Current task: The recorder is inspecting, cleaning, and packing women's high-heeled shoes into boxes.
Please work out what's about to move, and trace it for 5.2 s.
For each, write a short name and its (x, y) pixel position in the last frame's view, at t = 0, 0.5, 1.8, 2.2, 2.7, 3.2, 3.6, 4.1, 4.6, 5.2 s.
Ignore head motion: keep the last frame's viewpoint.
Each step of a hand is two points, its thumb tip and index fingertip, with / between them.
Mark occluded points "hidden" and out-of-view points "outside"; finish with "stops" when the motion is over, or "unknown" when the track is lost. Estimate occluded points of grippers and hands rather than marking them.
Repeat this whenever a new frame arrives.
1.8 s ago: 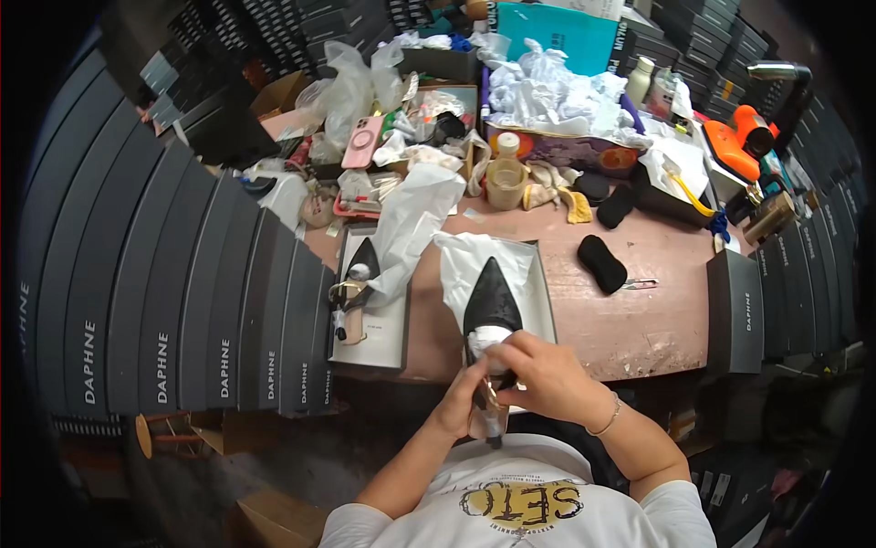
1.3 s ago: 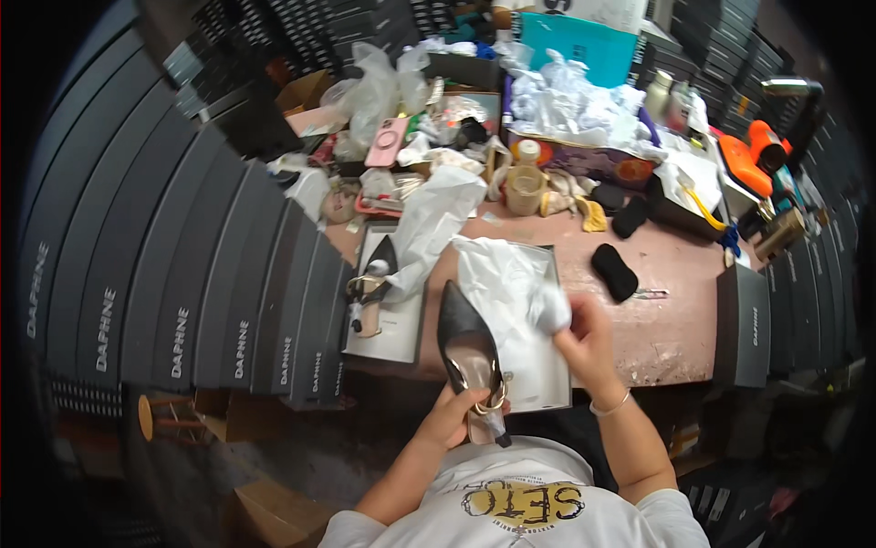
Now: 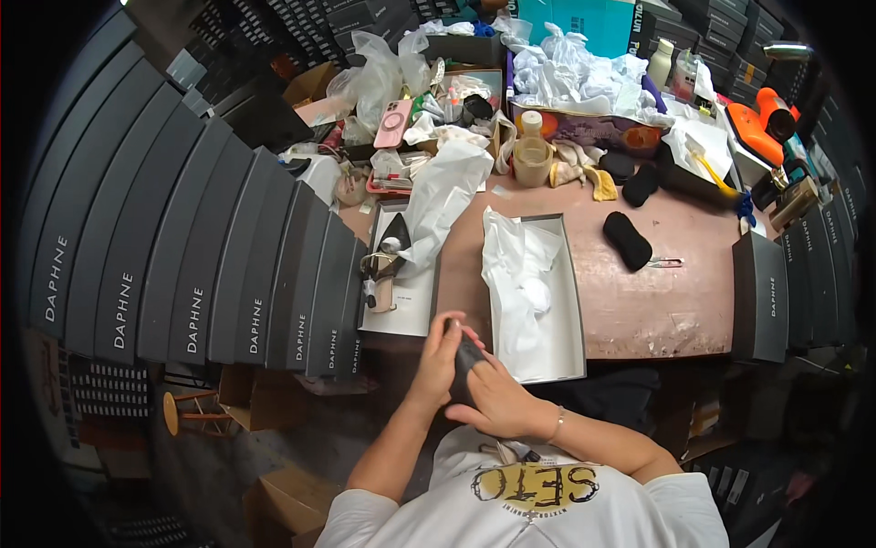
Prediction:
black pointed slingback high heel: (472, 384) (479, 349) (492, 381) (481, 362) (475, 341) (467, 345) (478, 360) (503, 351) (487, 347) (469, 369)
left hand: (456, 323)/(464, 318) (458, 294)/(471, 292) (461, 303)/(470, 293) (475, 303)/(475, 282) (436, 279)/(458, 286) (450, 282)/(474, 284) (457, 303)/(461, 285) (496, 311)/(480, 280) (470, 314)/(456, 281) (437, 325)/(456, 307)
right hand: (449, 418)/(464, 385) (474, 355)/(484, 345) (496, 367)/(482, 348) (489, 346)/(494, 334) (536, 334)/(516, 333) (527, 300)/(509, 290) (498, 357)/(489, 332) (483, 350)/(505, 334) (476, 337)/(470, 323) (458, 400)/(460, 335)

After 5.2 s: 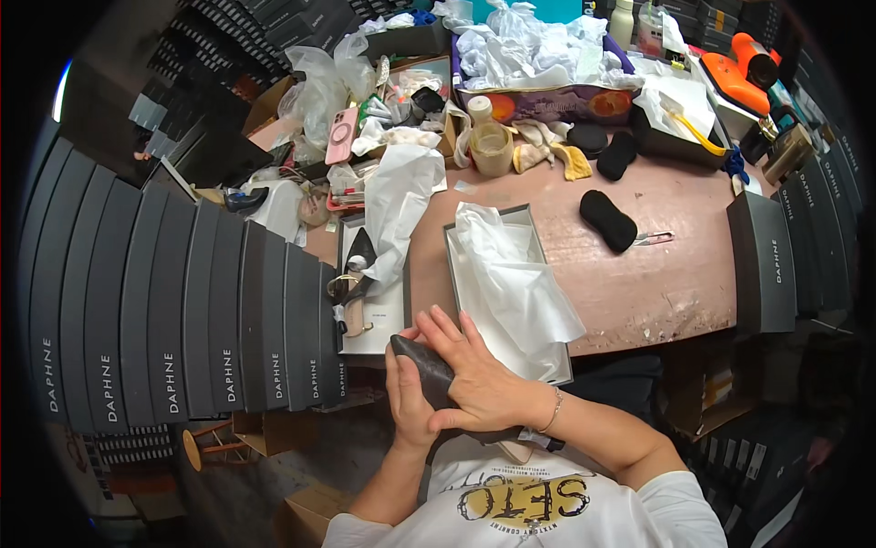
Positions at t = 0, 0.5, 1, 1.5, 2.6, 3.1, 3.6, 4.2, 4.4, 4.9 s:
black pointed slingback high heel: (445, 390) (469, 393) (450, 359) (492, 342) (538, 306) (506, 318) (520, 285) (482, 292) stops
black pointed slingback high heel: (355, 281) (355, 281) (355, 281) (355, 281) (355, 281) (359, 276) (434, 308) (490, 362) (482, 377) (466, 310)
white crumpled paper toe stuffing: hidden hidden hidden (548, 270) (545, 289) (495, 297) (514, 275) (487, 288) (479, 292) (479, 292)
white shoe dust bag: (512, 288) (496, 265) (516, 309) (494, 293) stops
black peanut-shaped polishing sponge: (608, 221) (608, 221) (608, 221) (608, 221) (608, 221) (608, 221) (608, 221) (608, 221) (608, 221) (608, 176)
left hand: (398, 357)/(419, 331) (422, 378)/(482, 355) (400, 353)/(463, 336) (471, 338)/(500, 325) (524, 358)/(496, 301) (379, 316)/(353, 294) (427, 375)/(449, 333) (450, 406)/(457, 371) (457, 365)/(493, 342) (422, 265)/(479, 261)
right hand: (429, 431)/(429, 359) (512, 329)/(504, 288) (548, 321)/(544, 311) (524, 311)/(531, 266) (526, 302)/(508, 229) (526, 328)/(526, 279) (537, 328)/(528, 276) (498, 349)/(495, 296) (485, 369)/(480, 320) (609, 183)/(612, 159)

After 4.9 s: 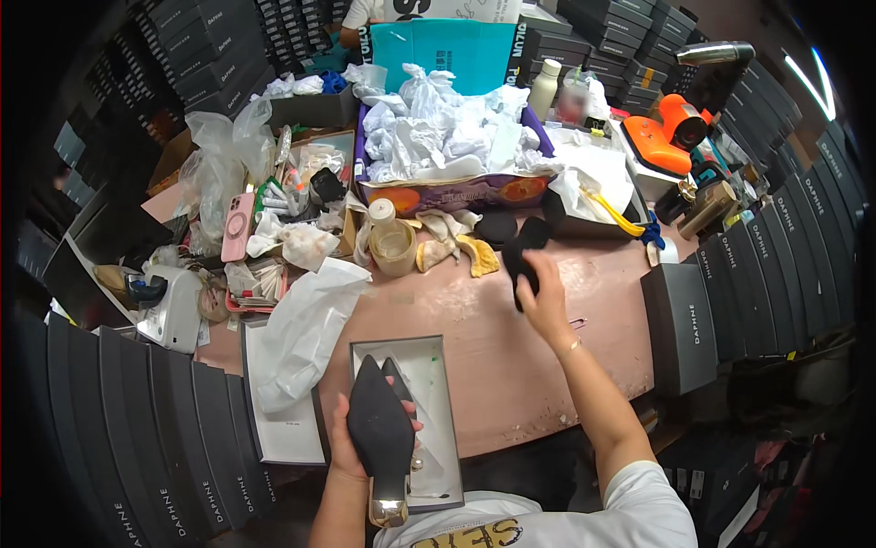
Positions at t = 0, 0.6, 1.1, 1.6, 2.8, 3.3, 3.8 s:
black pointed slingback high heel: (398, 386) (398, 386) (398, 386) (396, 402) (422, 472) (406, 489) (368, 483)
black pointed slingback high heel: (382, 438) (389, 446) (373, 480) (295, 425) stops
black peanut-shaped polishing sponge: (521, 273) hidden hidden (458, 439) (386, 492) (394, 436) (459, 463)
left hand: (332, 392)/(388, 380) (354, 409)/(402, 405) (333, 452)/(386, 449) (387, 476)/(403, 459) (413, 483)/(418, 464) (390, 468)/(417, 452) (322, 447)/(368, 456)
right hand: (522, 279)/(527, 254) (392, 470)/(382, 462) (375, 516)/(376, 518) (463, 432)/(462, 430) (433, 504)/(398, 505) (428, 451)/(393, 432) (481, 471)/(459, 452)

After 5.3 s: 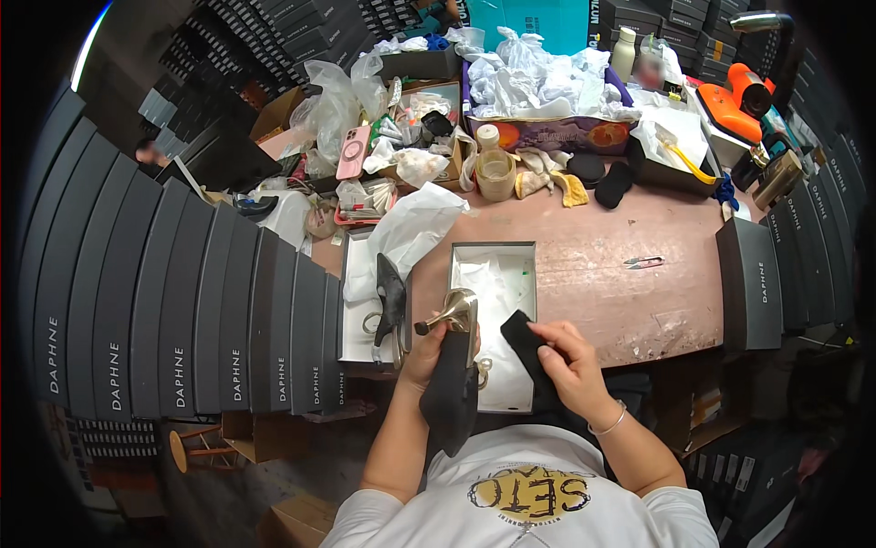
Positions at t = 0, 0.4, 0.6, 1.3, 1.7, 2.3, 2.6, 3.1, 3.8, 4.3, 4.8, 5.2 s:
black pointed slingback high heel: (454, 373) (498, 358) (487, 361) (488, 371) (487, 373) (483, 306) stops
black pointed slingback high heel: (390, 301) (390, 301) (390, 301) (390, 301) (390, 301) (382, 313) (401, 314) (412, 296) (400, 309) (391, 307) (397, 305) (374, 294)
black peanut-shaped polishing sponge: (527, 342) (537, 377) (537, 361) (537, 241) (512, 267) (520, 336) (457, 345) (530, 350) (431, 354) (432, 384) (419, 404) (547, 256)
left hand: (435, 316)/(469, 327) (483, 349)/(487, 302) (477, 348)/(492, 318) (480, 352)/(493, 323) (486, 346)/(498, 320) (395, 320)/(384, 303) (426, 329)/(412, 302) (446, 318)/(433, 291) (412, 316)/(413, 307) (376, 312)/(412, 287) (377, 323)/(401, 295) (386, 306)/(364, 283)
right hand: (541, 355)/(530, 330) (525, 389)/(508, 346) (565, 352)/(543, 338) (553, 271)/(537, 248) (528, 306)/(515, 290) (525, 335)/(519, 318) (479, 355)/(478, 327) (542, 352)/(536, 326) (474, 380)/(452, 359) (474, 403)/(449, 384) (456, 426)/(430, 409) (515, 288)/(524, 238)

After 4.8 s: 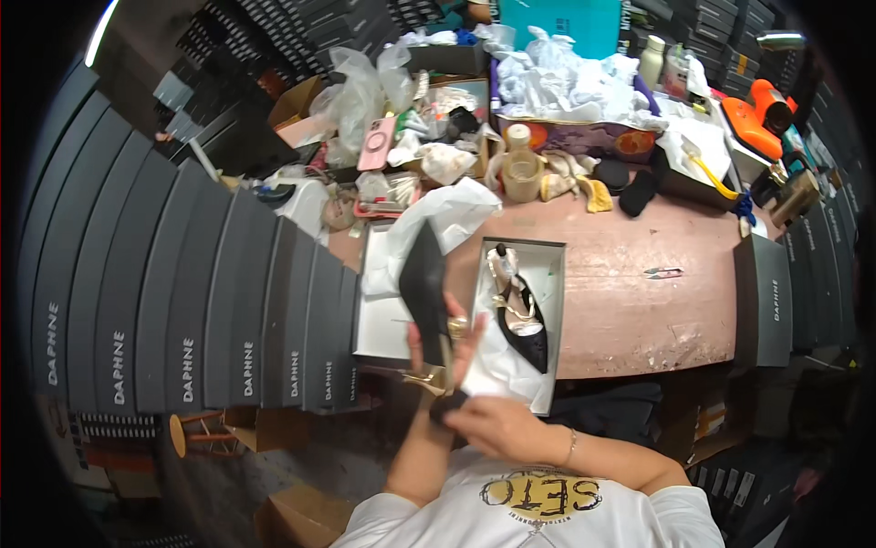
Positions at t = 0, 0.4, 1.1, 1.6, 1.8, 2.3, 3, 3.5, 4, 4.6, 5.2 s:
black pointed slingback high heel: (519, 311) (519, 311) (519, 316) (445, 387) (480, 342) (624, 309) (624, 309) (624, 309) (659, 326) (551, 373) hidden
black pointed slingback high heel: (427, 304) (398, 289) (398, 304) stops
white crumpled paper toe stuffing: hidden hidden hidden (430, 371) (478, 326) (602, 289) (602, 289) hidden hidden hidden hidden
white shoe dust bag: (502, 359) (502, 359) (502, 359) (502, 359) (502, 359) (516, 297) (479, 298) (525, 309) (525, 327) (534, 280) (573, 294)
black peanut-shaped polishing sponge: (449, 410) (579, 261) (681, 223) stops
left hand: (399, 319)/(426, 293) (406, 302)/(384, 276) (464, 327)/(467, 317) (412, 364)/(453, 350) (459, 343)/(464, 309) (496, 275)/(491, 263) (397, 324)/(390, 289) (462, 343)/(463, 332) (498, 324)/(489, 324) (491, 324)/(496, 310) (603, 394)/(630, 372)
right hand: (474, 428)/(451, 411) (540, 291)/(552, 242) (521, 291)/(522, 273) (463, 417)/(453, 370) (493, 416)/(504, 340) (572, 330)/(583, 287) (492, 309)/(499, 305) (523, 341)/(529, 334) (661, 376)/(653, 330) (594, 349)/(567, 359) (596, 338)/(580, 314)

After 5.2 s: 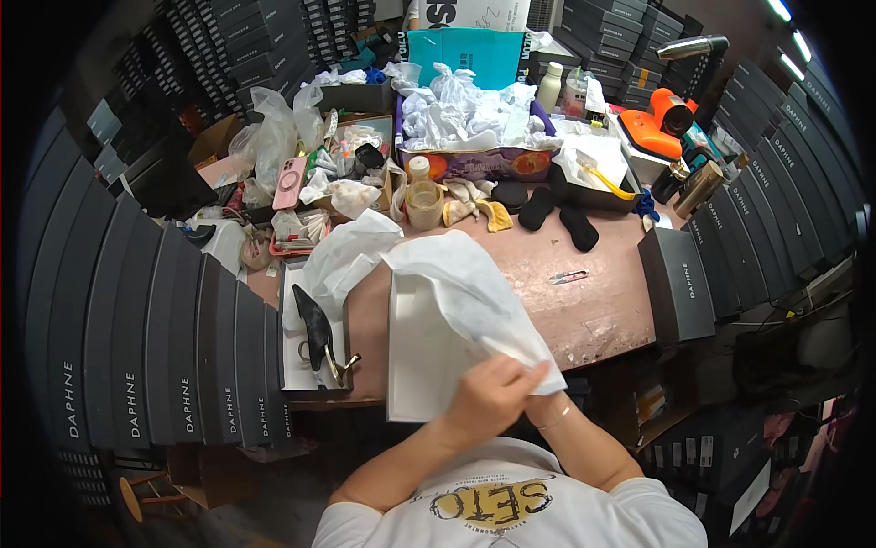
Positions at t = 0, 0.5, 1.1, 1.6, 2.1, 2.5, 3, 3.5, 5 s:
black pointed slingback high heel: (318, 333) (314, 328) (450, 308) (576, 292) (587, 314) (458, 366) (441, 343) hidden hidden
white shoe dust bag: (479, 304) (536, 302) stops
white shoe dust bag: (348, 256) (348, 256) (348, 256) (348, 256) (377, 288) (380, 290) (406, 273) (450, 295) (583, 311)
open gray shoebox with white interior: (428, 340) (428, 340) (428, 340) (428, 340) (428, 340) (428, 340) (428, 340) (428, 340) (455, 334)
small white paper slip: hidden hidden (434, 366) (378, 226) (359, 242) stops
left hand: (524, 389)/(544, 362) (352, 353)/(311, 334) (436, 347)/(425, 328) (380, 231)/(373, 231) (362, 286)/(368, 263) (401, 326)/(412, 293) (405, 339)/(417, 310) (470, 387)/(484, 365) (480, 409)/(478, 403)
right hand: (508, 342)/(490, 323) (517, 343)/(513, 307) (501, 330)/(466, 310) (585, 335)/(570, 319) (589, 345)/(584, 311) (486, 375)/(470, 334) (481, 324)/(452, 331) (469, 285)/(451, 275) (578, 344)/(569, 321)

